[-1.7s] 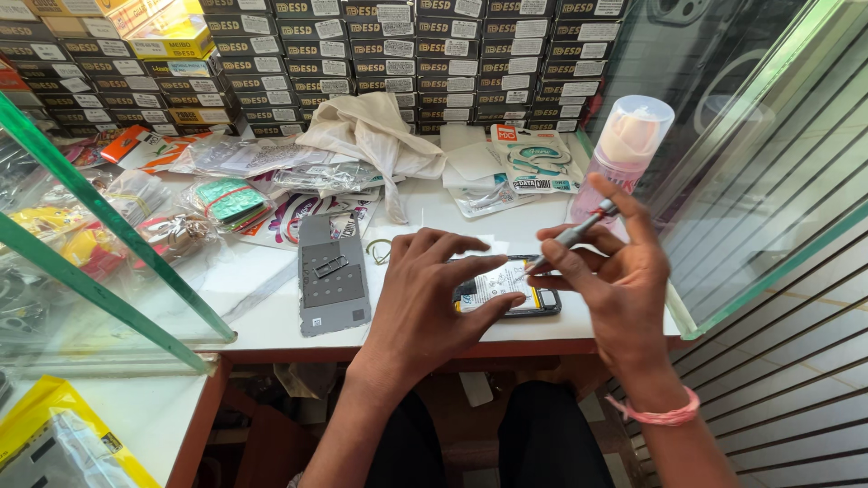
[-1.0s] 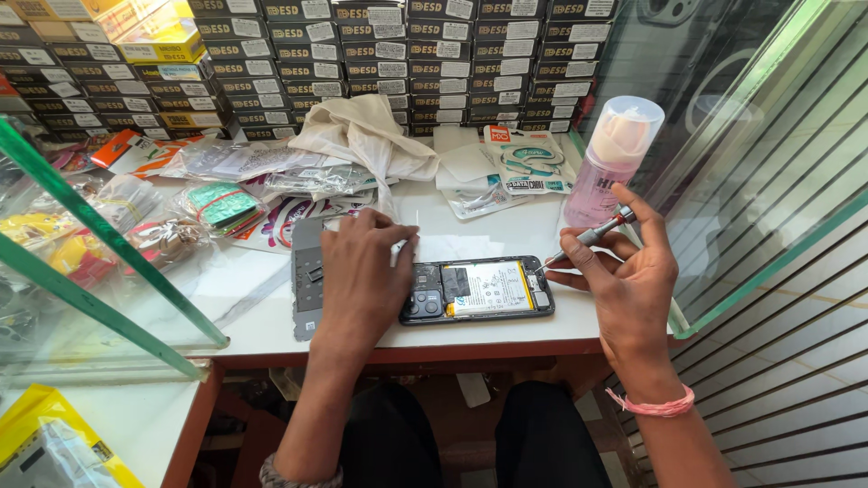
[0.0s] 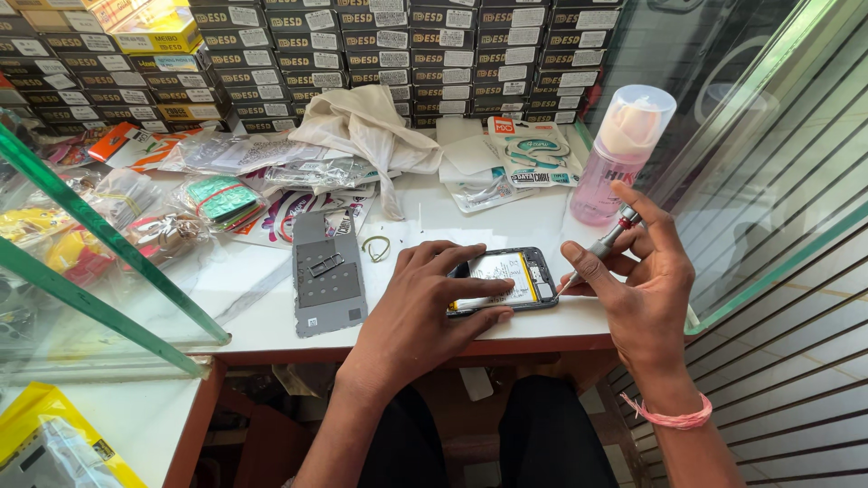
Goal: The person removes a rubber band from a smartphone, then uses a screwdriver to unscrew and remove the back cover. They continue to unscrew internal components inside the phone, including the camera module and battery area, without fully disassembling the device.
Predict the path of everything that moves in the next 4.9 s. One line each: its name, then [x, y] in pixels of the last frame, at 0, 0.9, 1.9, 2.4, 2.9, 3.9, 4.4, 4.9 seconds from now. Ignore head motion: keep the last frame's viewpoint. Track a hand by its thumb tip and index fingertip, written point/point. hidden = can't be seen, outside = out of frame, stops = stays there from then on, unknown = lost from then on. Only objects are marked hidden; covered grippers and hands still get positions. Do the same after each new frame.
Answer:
precision screwdriver: [601, 248] [593, 249] [595, 258] [573, 254] [577, 257] [580, 255] [572, 260] [579, 253]
left hand: [502, 318]/[506, 289] [535, 304]/[535, 295] [481, 282]/[470, 268] stops
right hand: [567, 253]/[611, 186] [568, 258]/[610, 191] [553, 259]/[603, 207] [540, 269]/[554, 213] [550, 279]/[565, 215] [555, 266]/[574, 201] [590, 273]/[570, 209] [567, 259]/[573, 200]

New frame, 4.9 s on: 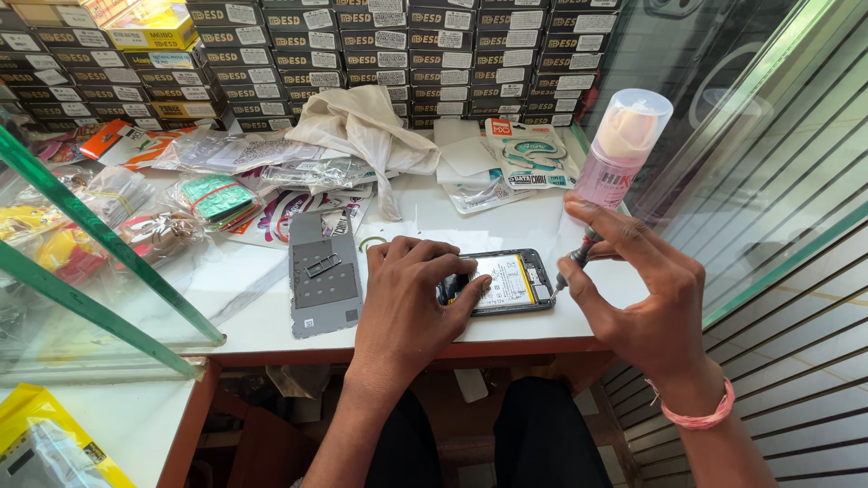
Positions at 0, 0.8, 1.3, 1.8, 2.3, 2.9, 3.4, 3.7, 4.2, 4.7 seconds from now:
precision screwdriver: [579, 256] [572, 258] [575, 256] [580, 254] [580, 254] [584, 256] [581, 258] [579, 257] [588, 254] [598, 251]
right hand: [567, 262]/[574, 203] [585, 274]/[574, 200] [590, 265]/[578, 197] [565, 258]/[580, 200] [579, 265]/[581, 202] [574, 269]/[586, 207] [587, 274]/[588, 201] [596, 279]/[584, 204] [561, 267]/[587, 197] [570, 256]/[610, 193]

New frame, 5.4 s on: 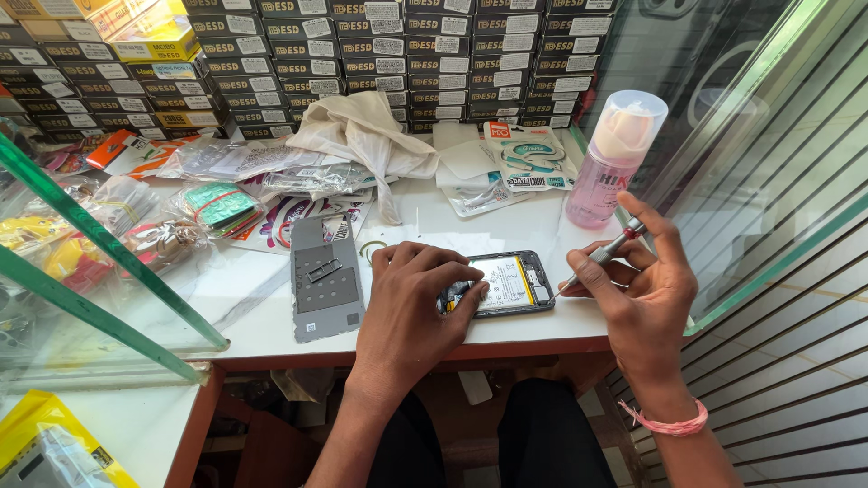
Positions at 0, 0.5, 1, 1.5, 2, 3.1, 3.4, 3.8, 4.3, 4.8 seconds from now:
precision screwdriver: [601, 255] [600, 257] [604, 255] [610, 253] [622, 247] [610, 253] [602, 262] [605, 277] [593, 333] [577, 350]
left hand: [478, 290]/[476, 284] [481, 289]/[477, 282] [487, 293]/[487, 284] [542, 300]/[541, 303] [543, 304]/[545, 298] [476, 241]/[463, 236] [479, 291]/[462, 262] [497, 327]/[475, 274] [495, 329]/[490, 284] [494, 333]/[489, 287]
right hand: [574, 260]/[615, 196] [572, 262]/[612, 199] [577, 257]/[622, 197] [585, 252]/[632, 196] [597, 245]/[647, 196] [584, 253]/[629, 198] [570, 267]/[611, 209] [566, 281]/[622, 240] [553, 319]/[592, 316] [546, 332]/[561, 318]

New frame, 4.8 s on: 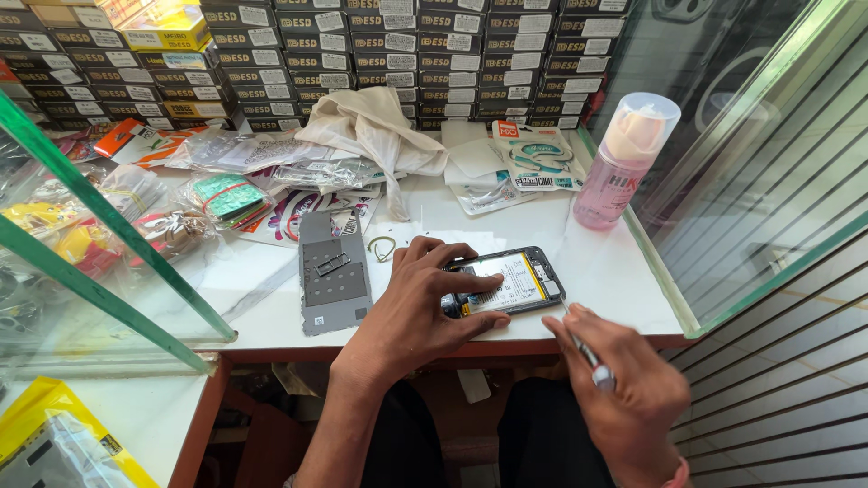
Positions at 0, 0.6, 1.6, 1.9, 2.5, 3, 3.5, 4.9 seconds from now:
precision screwdriver: [586, 347] [623, 279] [579, 217] [556, 219] [557, 217] [557, 220] [566, 217] [559, 216]
right hand: [555, 328]/[571, 315] [607, 274]/[669, 232] [544, 227]/[584, 163] [520, 227]/[547, 182] [532, 225]/[544, 169] [537, 221]/[546, 162] [547, 222]/[565, 164] [547, 225]/[545, 167]

